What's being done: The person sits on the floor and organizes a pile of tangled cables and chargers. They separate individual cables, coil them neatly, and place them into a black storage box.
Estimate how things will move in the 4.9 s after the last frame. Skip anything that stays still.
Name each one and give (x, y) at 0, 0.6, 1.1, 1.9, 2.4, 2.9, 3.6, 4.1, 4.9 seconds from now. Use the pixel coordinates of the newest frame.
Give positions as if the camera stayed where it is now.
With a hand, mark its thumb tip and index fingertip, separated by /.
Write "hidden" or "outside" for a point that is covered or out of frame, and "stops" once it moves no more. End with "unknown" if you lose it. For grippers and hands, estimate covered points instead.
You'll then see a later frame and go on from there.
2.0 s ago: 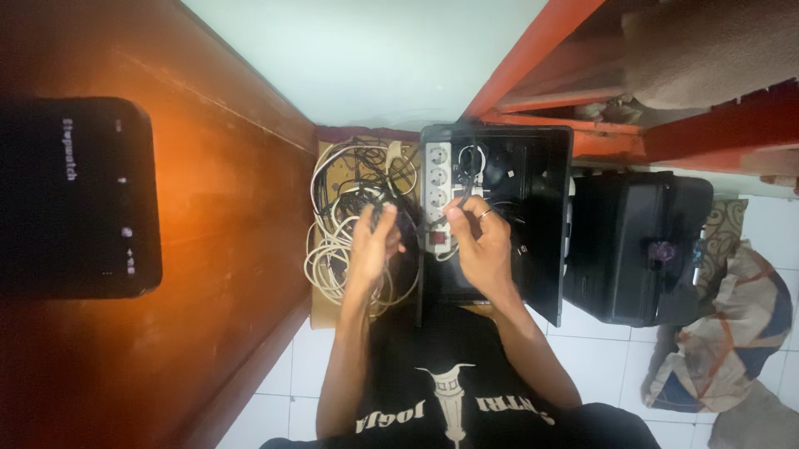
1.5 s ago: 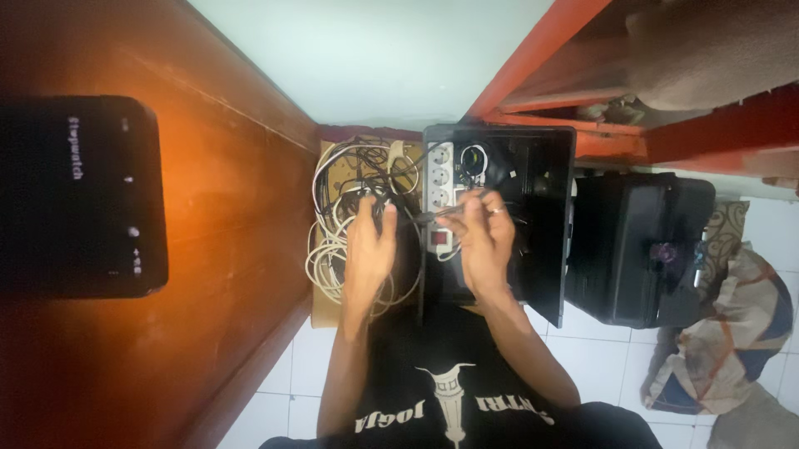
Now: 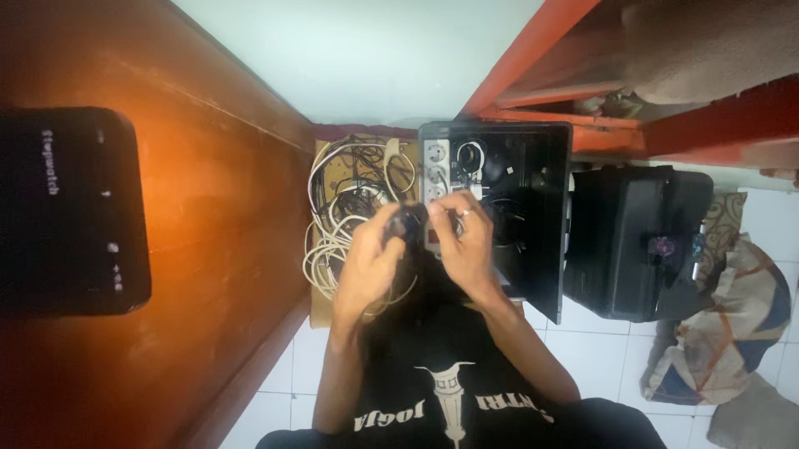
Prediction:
black VGA cable with blue connectors: (409, 227) (419, 228) (424, 224) (408, 205) (411, 202) (416, 198) (433, 207) (420, 213) (427, 212)
left hand: (396, 242)/(411, 207) (424, 238)/(425, 211) (397, 212)/(413, 198) (375, 207)/(372, 180) (384, 200)/(376, 172) (392, 200)/(393, 170) (403, 196)/(419, 194) (385, 197)/(410, 202) (405, 209)/(411, 201)
right hand: (432, 204)/(434, 206) (446, 206)/(442, 208) (445, 205)/(438, 198) (430, 218)/(423, 209) (434, 221)/(431, 209) (438, 210)/(439, 208) (448, 209)/(455, 202) (444, 214)/(433, 198) (435, 224)/(448, 218)

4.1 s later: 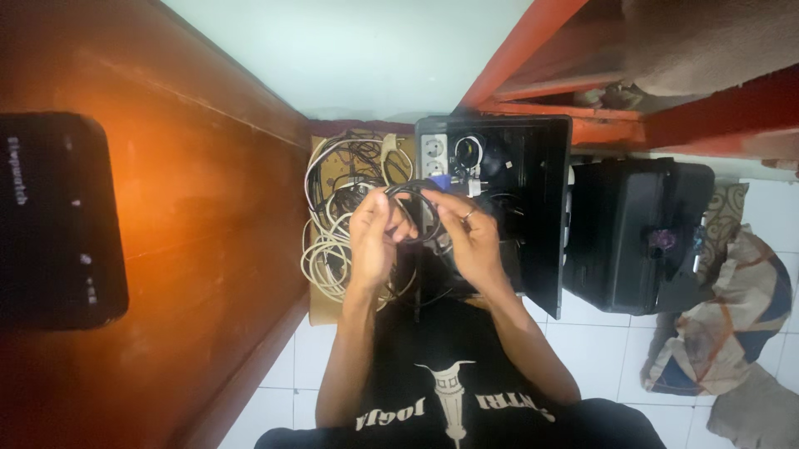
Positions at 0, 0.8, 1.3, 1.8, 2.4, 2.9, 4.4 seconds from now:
black VGA cable with blue connectors: (416, 210) (422, 208) (423, 210) (422, 241) (409, 217) (430, 221) (401, 203)
left hand: (379, 194)/(406, 198) (401, 205)/(406, 197) (416, 211)/(411, 205) (402, 224)/(414, 224) (395, 208)/(403, 214) (426, 219)/(427, 220) (412, 199)/(416, 200)
right hand: (440, 210)/(429, 194) (431, 221)/(444, 214) (448, 220)/(450, 224) (444, 217)/(438, 226) (433, 222)/(436, 213) (463, 203)/(470, 193) (428, 205)/(431, 193)

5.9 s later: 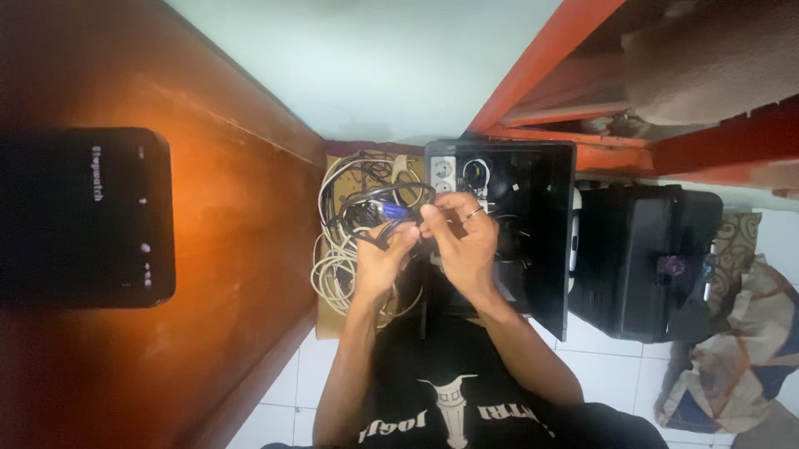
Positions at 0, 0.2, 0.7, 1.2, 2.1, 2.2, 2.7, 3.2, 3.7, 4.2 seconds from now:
black VGA cable with blue connectors: (390, 210) (374, 208) (373, 213) (382, 208) (398, 211) (402, 212) (397, 211) (392, 208) (398, 208) (389, 210)
left hand: (415, 233)/(416, 231) (398, 228)/(397, 231) (388, 222)/(397, 223) (390, 226)/(390, 245) (400, 229)/(410, 240) (407, 236)/(414, 247) (407, 234)/(408, 251) (406, 233)/(409, 247) (382, 217)/(408, 230) (348, 223)/(376, 252)
right hand: (426, 210)/(432, 208) (411, 228)/(405, 223) (392, 237)/(392, 234) (418, 216)/(413, 230) (440, 206)/(426, 220) (443, 201)/(429, 213) (426, 222)/(421, 220) (417, 227)/(418, 217) (458, 214)/(442, 196) (451, 206)/(442, 187)

